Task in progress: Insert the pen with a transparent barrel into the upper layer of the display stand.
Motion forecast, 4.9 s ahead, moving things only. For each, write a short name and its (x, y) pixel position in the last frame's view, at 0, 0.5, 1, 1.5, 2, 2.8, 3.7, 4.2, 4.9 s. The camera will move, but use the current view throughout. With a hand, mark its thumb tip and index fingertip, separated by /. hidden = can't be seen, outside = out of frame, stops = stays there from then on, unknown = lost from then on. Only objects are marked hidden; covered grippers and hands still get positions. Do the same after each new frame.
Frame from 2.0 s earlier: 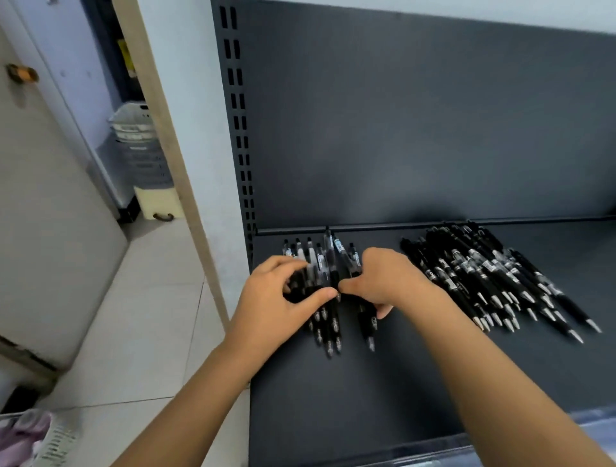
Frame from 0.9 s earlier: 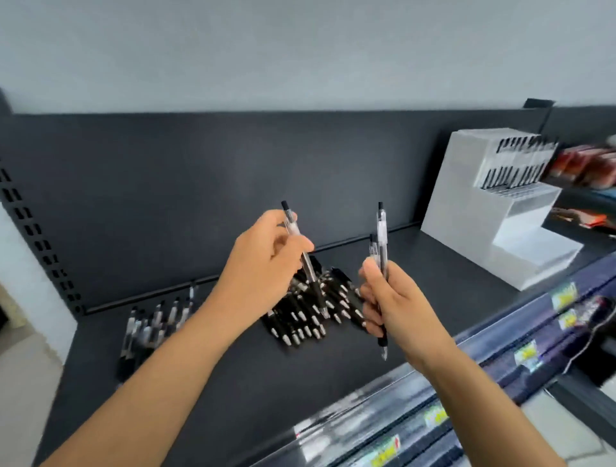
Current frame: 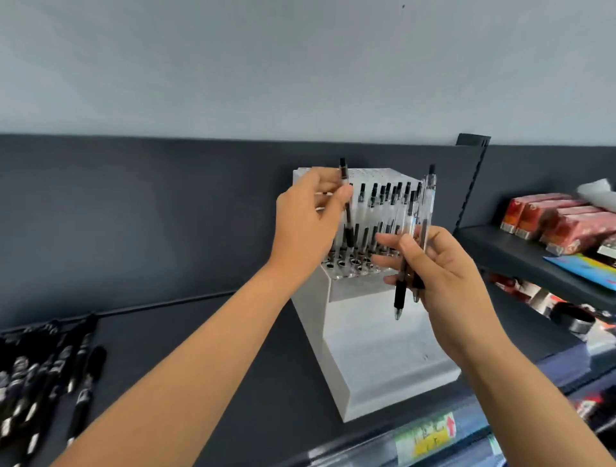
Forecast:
transparent barrel pen: (405, 255) (404, 241) (348, 201) (350, 226) (350, 226) hidden hidden hidden hidden
transparent barrel pen: (424, 231) (424, 214) (430, 204) (414, 215) (340, 210) (348, 227) hidden hidden hidden
left hand: (347, 186)/(344, 175) (391, 201)/(358, 208) (350, 174)/(348, 174) (381, 202)/(334, 225) (326, 203)/(327, 199) (285, 305)/(238, 289) outside outside outside
right hand: (406, 235)/(395, 236) (395, 230)/(389, 233) (400, 220)/(400, 237) (387, 237)/(384, 223) (369, 268)/(357, 240) (325, 322)/(302, 274) outside outside outside

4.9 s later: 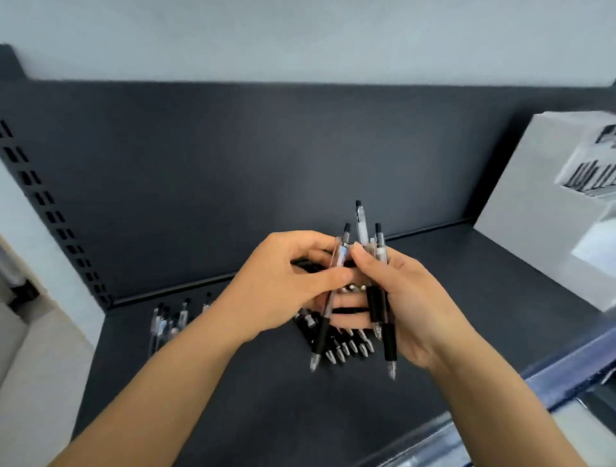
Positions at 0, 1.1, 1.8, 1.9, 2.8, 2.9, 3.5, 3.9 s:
transparent barrel pen: (331, 296) outside outside stops
transparent barrel pen: (369, 268) outside outside outside outside outside outside outside
transparent barrel pen: (385, 300) outside outside outside outside outside outside outside
left hand: (351, 271)/(354, 249) outside outside outside outside outside outside outside
right hand: (347, 248)/(324, 259) outside outside outside outside outside outside outside

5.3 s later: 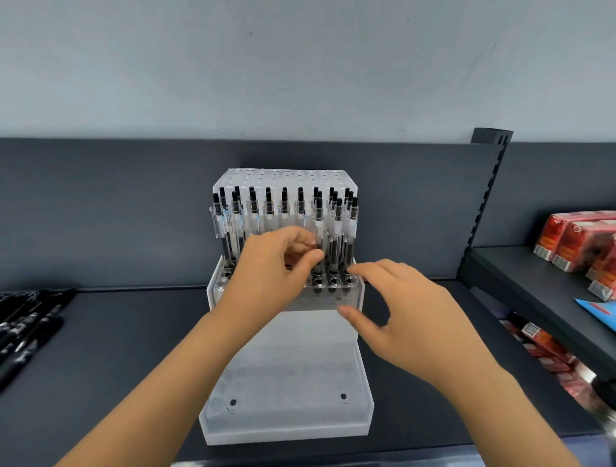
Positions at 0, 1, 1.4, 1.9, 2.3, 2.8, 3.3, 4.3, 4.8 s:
transparent barrel pen: hidden hidden hidden hidden hidden outside outside outside (166, 233)
transparent barrel pen: hidden hidden hidden hidden hidden outside outside outside (248, 346)
transparent barrel pen: hidden hidden hidden hidden hidden outside outside outside (245, 412)
left hand: (322, 251)/(317, 243) outside outside outside outside outside outside outside (167, 224)/(168, 212)
right hand: (336, 306)/(343, 270) outside outside outside outside outside outside outside (253, 332)/(224, 322)

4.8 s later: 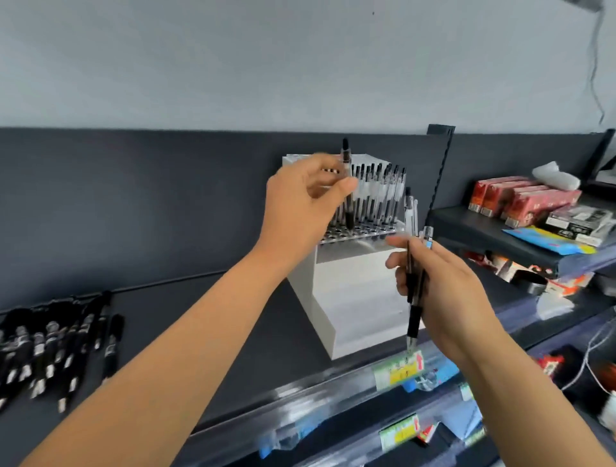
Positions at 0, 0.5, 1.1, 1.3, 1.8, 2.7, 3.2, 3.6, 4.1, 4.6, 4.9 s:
transparent barrel pen: (347, 187) (372, 200) hidden hidden hidden hidden hidden hidden hidden hidden hidden
transparent barrel pen: (410, 248) (414, 201) (374, 173) (368, 182) (366, 202) hidden hidden hidden hidden hidden hidden
transparent barrel pen: (420, 284) (427, 226) (431, 205) (432, 206) (423, 209) (350, 205) hidden hidden hidden hidden hidden
left hand: (352, 179)/(348, 172) (379, 196)/(373, 198) (378, 154)/(372, 156) (373, 167)/(366, 169) (379, 195)/(365, 200) (356, 210)/(352, 207) (321, 281)/(275, 275) (1, 459)/outside outside outside outside
right hand: (411, 240)/(383, 242) (411, 201)/(404, 195) (417, 186)/(405, 193) (431, 182)/(412, 199) (419, 194)/(416, 187) (397, 231)/(386, 210) (354, 262)/(339, 235) (91, 390)/(69, 357) outside outside outside

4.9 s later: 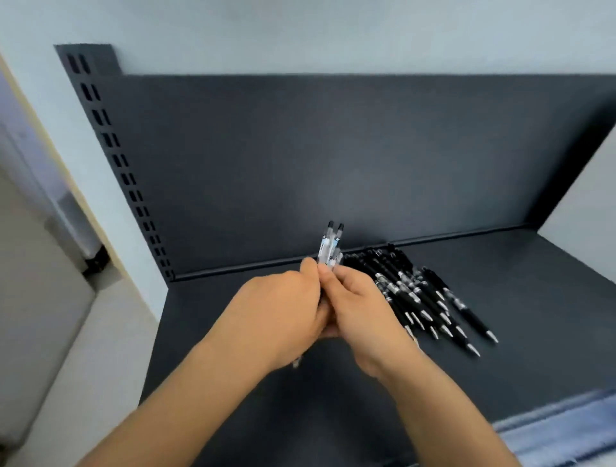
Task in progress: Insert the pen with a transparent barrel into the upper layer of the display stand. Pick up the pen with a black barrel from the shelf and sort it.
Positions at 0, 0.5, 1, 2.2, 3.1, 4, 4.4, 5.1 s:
transparent barrel pen: (319, 279) outside outside outside outside hidden hidden hidden
transparent barrel pen: (324, 279) outside outside outside outside outside outside hidden
transparent barrel pen: (319, 303) outside outside outside outside outside outside outside
left hand: (338, 285)/(316, 273) outside outside outside outside outside outside outside
right hand: (318, 265)/(306, 292) outside outside outside outside outside outside outside

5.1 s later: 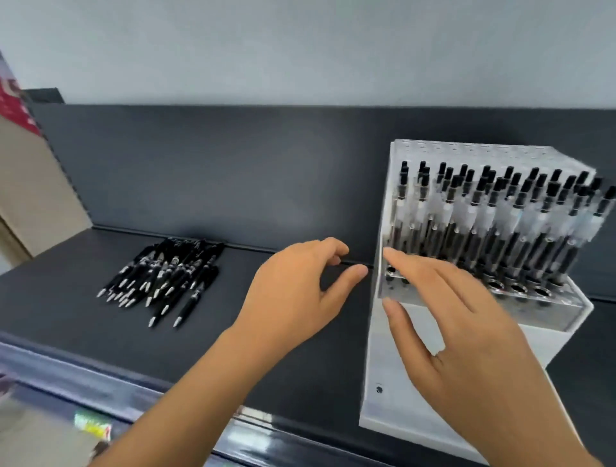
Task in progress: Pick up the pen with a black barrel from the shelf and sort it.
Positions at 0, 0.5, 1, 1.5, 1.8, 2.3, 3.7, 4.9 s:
black barrel pen: hidden hidden hidden hidden (210, 261) (134, 235) (576, 337) (565, 369)
black barrel pen: hidden hidden hidden (218, 271) (221, 264) (157, 251) outside outside
black barrel pen: (195, 297) (195, 297) (220, 276) (216, 272) (222, 269) (165, 261) outside outside
left hand: (366, 265)/(351, 248) (164, 262)/(164, 241) (173, 229)/(180, 219) (175, 233)/(180, 223) (171, 232)/(180, 225) (136, 215)/(140, 210) (595, 314)/(602, 302) (568, 370)/(526, 358)
right hand: (392, 301)/(384, 249) (185, 285)/(196, 277) (213, 258)/(223, 273) (210, 255)/(215, 269) (218, 251)/(210, 257) (150, 240)/(147, 238) outside outside

